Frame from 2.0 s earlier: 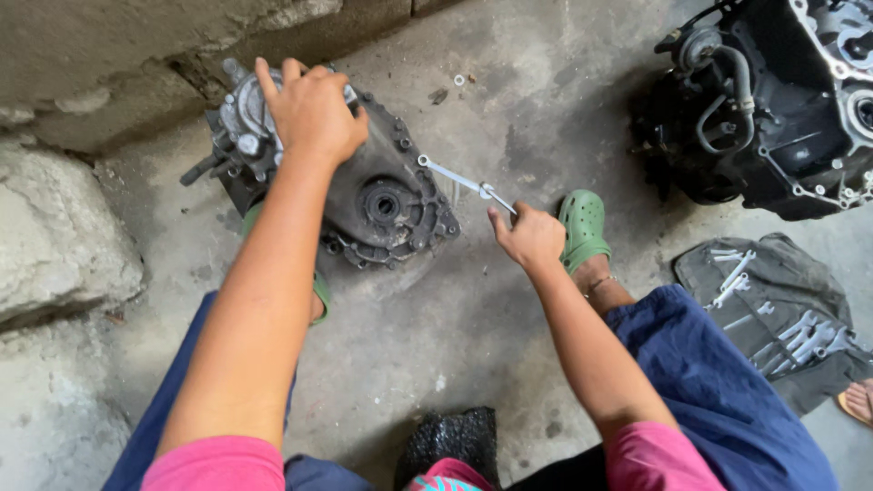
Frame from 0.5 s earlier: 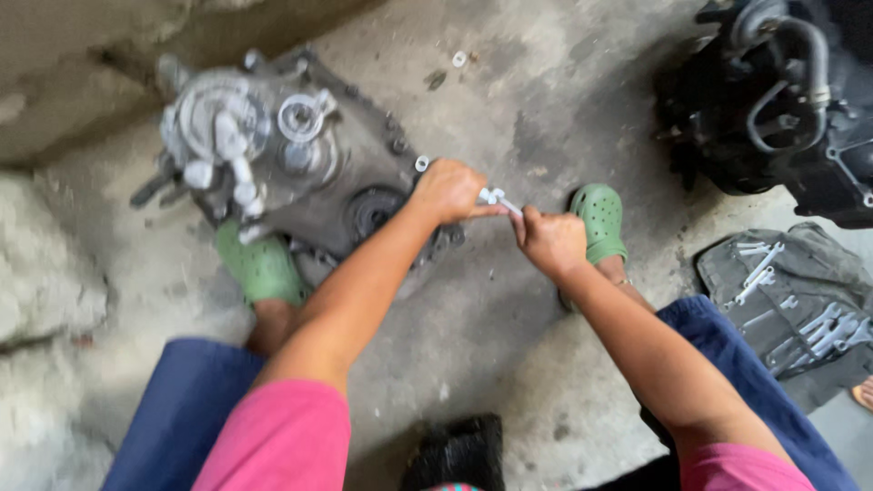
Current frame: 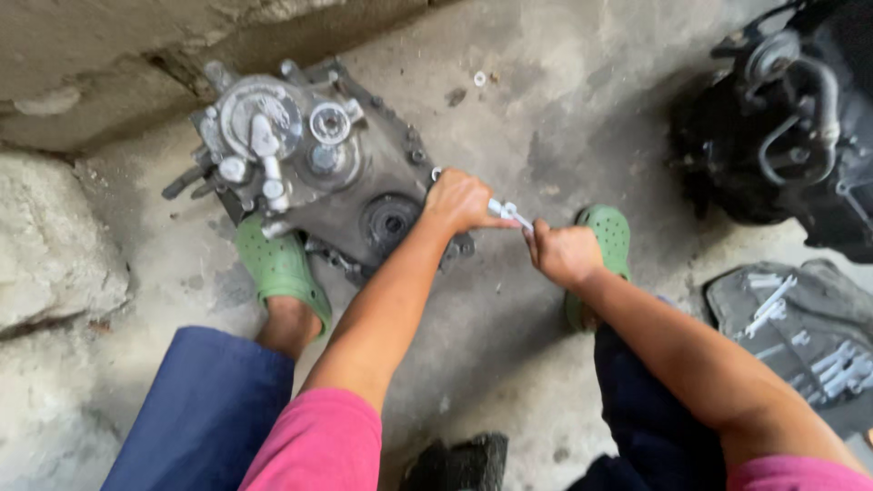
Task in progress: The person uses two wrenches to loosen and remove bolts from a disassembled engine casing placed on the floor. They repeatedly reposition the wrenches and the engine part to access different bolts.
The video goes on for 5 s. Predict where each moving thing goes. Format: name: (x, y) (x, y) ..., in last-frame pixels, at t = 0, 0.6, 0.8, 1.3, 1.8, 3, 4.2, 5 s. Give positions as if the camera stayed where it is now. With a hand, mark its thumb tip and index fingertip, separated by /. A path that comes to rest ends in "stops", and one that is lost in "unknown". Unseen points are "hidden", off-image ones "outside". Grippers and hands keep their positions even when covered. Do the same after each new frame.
larger silver combination wrench: (471, 192) (474, 193) (475, 195) (480, 178) (468, 153) (463, 198) (434, 131) (477, 203)
slim silver combination wrench: (535, 229) (539, 228) (541, 228) (553, 182) (535, 115) (505, 202) (454, 75) (527, 211)
left hand: (517, 235)/(474, 208) (524, 226)/(478, 207) (527, 226)/(480, 209) (542, 182)/(492, 185) (520, 127)/(483, 156) (485, 219)/(476, 208) (449, 102)/(444, 108) (499, 232)/(492, 219)
right hand: (524, 236)/(542, 243) (529, 228)/(548, 232) (529, 226)/(550, 232) (546, 180)/(573, 180) (534, 125)/(552, 107) (485, 218)/(491, 216) (432, 90)/(446, 87) (505, 223)/(505, 232)

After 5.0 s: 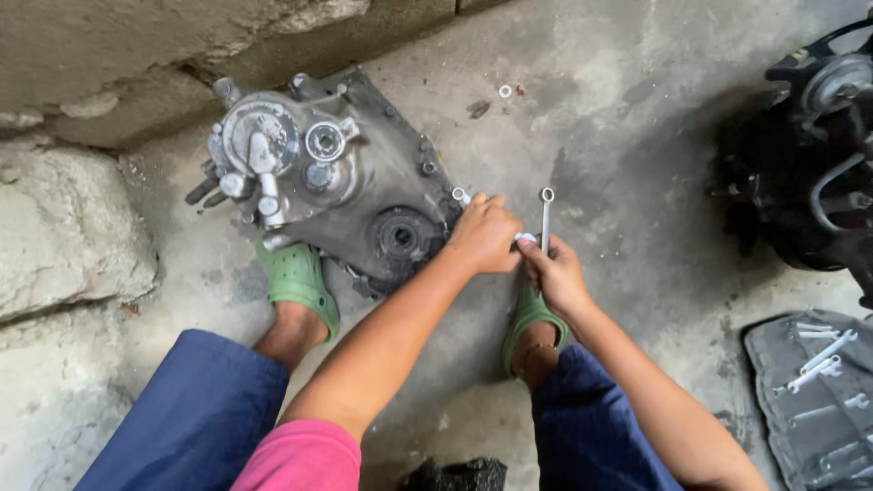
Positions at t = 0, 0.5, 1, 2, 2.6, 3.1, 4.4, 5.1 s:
larger silver combination wrench: (494, 220) (485, 213) (481, 163) (491, 191) (483, 184) (564, 171) (529, 203) (550, 201)
slim silver combination wrench: (546, 232) (534, 224) (528, 102) (553, 188) (530, 148) (633, 174) (585, 205) (604, 212)
small black stool: (456, 476) (456, 476) (456, 476) (456, 476) (456, 476) (472, 467) (462, 478) (489, 470)
left hand: (514, 252)/(507, 237) (511, 250)/(503, 232) (520, 158)/(501, 139) (522, 207)/(514, 192) (507, 194)/(504, 172) (395, 473)/(388, 455) (336, 440)/(326, 444) (395, 426)/(385, 436)
right hand: (521, 243)/(521, 252) (517, 230)/(517, 237) (511, 121)/(516, 127) (532, 186)/(528, 197) (506, 162)/(513, 172) (603, 179)/(603, 188) (569, 204)/(567, 211) (589, 207)/(589, 215)

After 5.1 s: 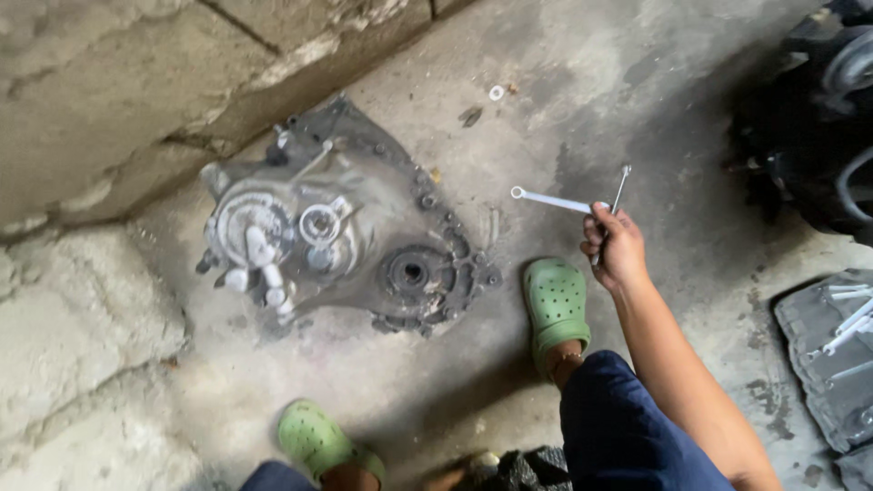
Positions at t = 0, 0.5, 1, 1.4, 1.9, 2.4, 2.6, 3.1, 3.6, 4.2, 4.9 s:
larger silver combination wrench: (557, 202) (573, 190) (545, 188) (511, 180) (450, 169) (460, 177) stops
slim silver combination wrench: (615, 207) (628, 201) (602, 191) (571, 181) (511, 155) (520, 173) (518, 172) (516, 168) (547, 181) (545, 163) (543, 152)
small black stool: (529, 471) (536, 460) (533, 466) (517, 481) (492, 466) stops
left hand: (432, 437)/(424, 445) (548, 412)/(532, 413) (544, 438)/(527, 437) (512, 418)/(497, 415) (499, 313)/(486, 306) (482, 190)/(474, 168) (485, 184)/(476, 179) (490, 183)/(483, 166) stops
right hand: (598, 204)/(599, 212) (613, 192)/(611, 199) (586, 187)/(587, 192) (553, 176)/(555, 190) (487, 156)/(486, 166) (500, 176)/(498, 188) (497, 176)/(491, 182) (498, 176)/(497, 183) (546, 185)/(548, 183) (549, 173)/(552, 168) (539, 158)/(548, 147)

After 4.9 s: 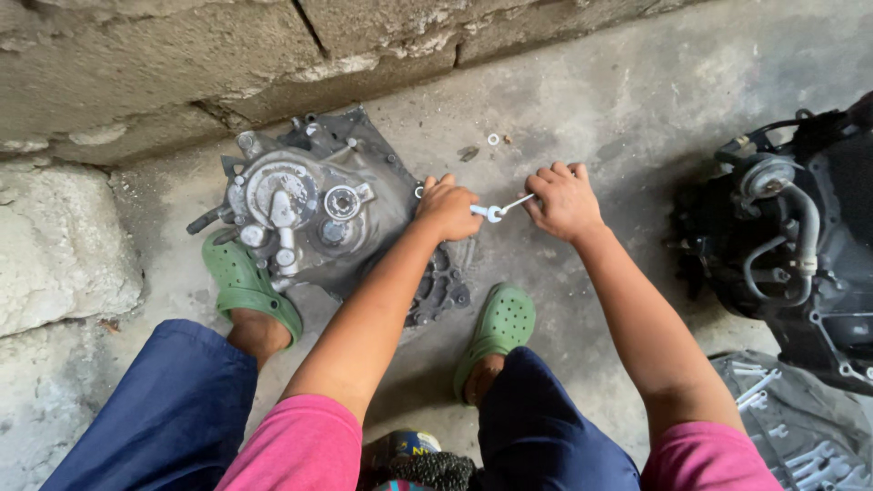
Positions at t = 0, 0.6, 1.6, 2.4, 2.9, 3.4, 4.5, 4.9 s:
slim silver combination wrench: (529, 198) (539, 227) (544, 207) (540, 213) (535, 207) (503, 239) (513, 235) (513, 234)
right hand: (524, 202)/(534, 195) (528, 233)/(533, 234) (533, 215)/(548, 209) (537, 222)/(550, 221) (531, 214)/(538, 216) (492, 237)/(498, 256) (504, 233)/(512, 254) (504, 230)/(511, 248)

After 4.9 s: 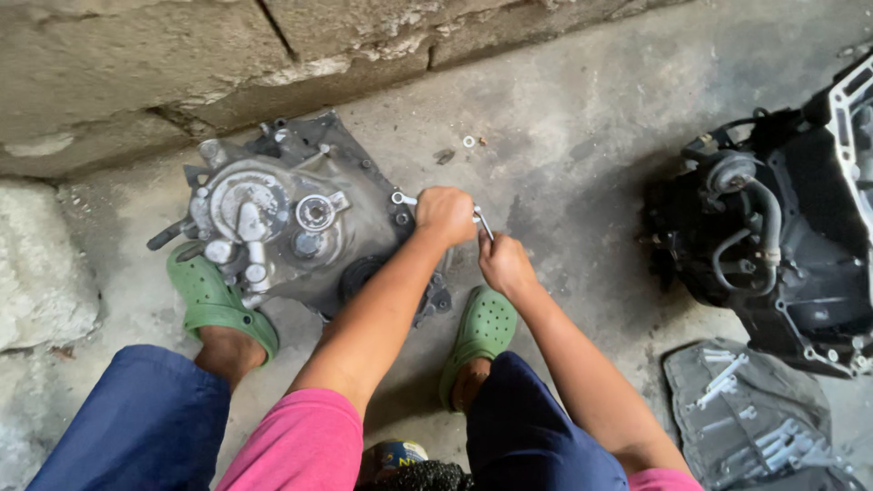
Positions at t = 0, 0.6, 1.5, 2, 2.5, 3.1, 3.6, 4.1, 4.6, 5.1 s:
larger silver combination wrench: (436, 206) (439, 206) (439, 204) (438, 207) (443, 203) (446, 207) (441, 178) (405, 151) (458, 218) (435, 217)
slim silver combination wrench: (490, 236) (491, 236) (490, 237) (492, 238) (496, 235) (501, 235) (503, 157) (499, 110) (550, 248) (501, 241)
left hand: (467, 220)/(459, 217) (470, 216)/(463, 215) (470, 214)/(461, 213) (471, 217)/(461, 215) (486, 201)/(481, 204) (483, 206)/(481, 208) (474, 144)/(472, 149) (417, 110)/(396, 120) (506, 234)/(485, 231) (476, 243)/(463, 238)
right hand: (481, 233)/(489, 250) (483, 232)/(491, 240) (492, 242)/(485, 232) (487, 243)/(487, 230) (486, 233)/(498, 239) (490, 236)/(502, 234) (498, 159)/(512, 156) (499, 119)/(509, 121) (537, 252)/(523, 258) (486, 247)/(479, 251)

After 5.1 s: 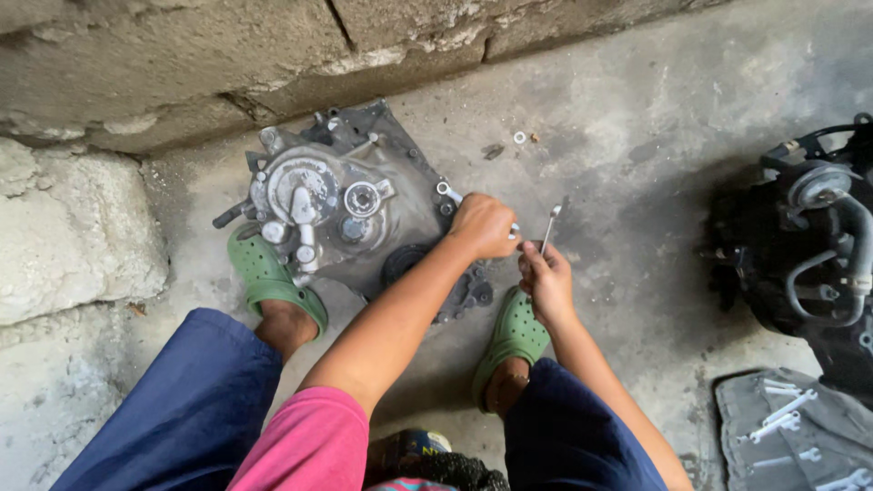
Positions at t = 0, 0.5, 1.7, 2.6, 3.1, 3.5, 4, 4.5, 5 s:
grey metal engine casing: (357, 215) (357, 215) (357, 215) (357, 215) (366, 220) (374, 215) (362, 220) (344, 234) (343, 237)
larger silver combination wrench: (479, 211) (470, 150) (477, 205) (493, 262) (517, 220) (489, 209) (469, 246) (459, 254) (466, 231)
slim silver combination wrench: (546, 240) (562, 237) (563, 249) (548, 252) (544, 229) (500, 216) (480, 254) (483, 256) (496, 209)
left hand: (519, 241)/(506, 235) (502, 114)/(488, 114) (524, 228)/(518, 213) (570, 328)/(566, 231) (352, 172)/(273, 135) (393, 219)/(281, 143) (385, 229)/(310, 140) (362, 249)/(319, 147) (362, 248)/(317, 148)
right hand: (529, 245)/(521, 249) (551, 241)/(539, 244) (552, 252)/(542, 255) (551, 267)/(538, 258) (534, 246)/(511, 234) (487, 208)/(481, 215) (468, 251)/(457, 259) (469, 264)/(471, 272) (475, 233)/(485, 233)

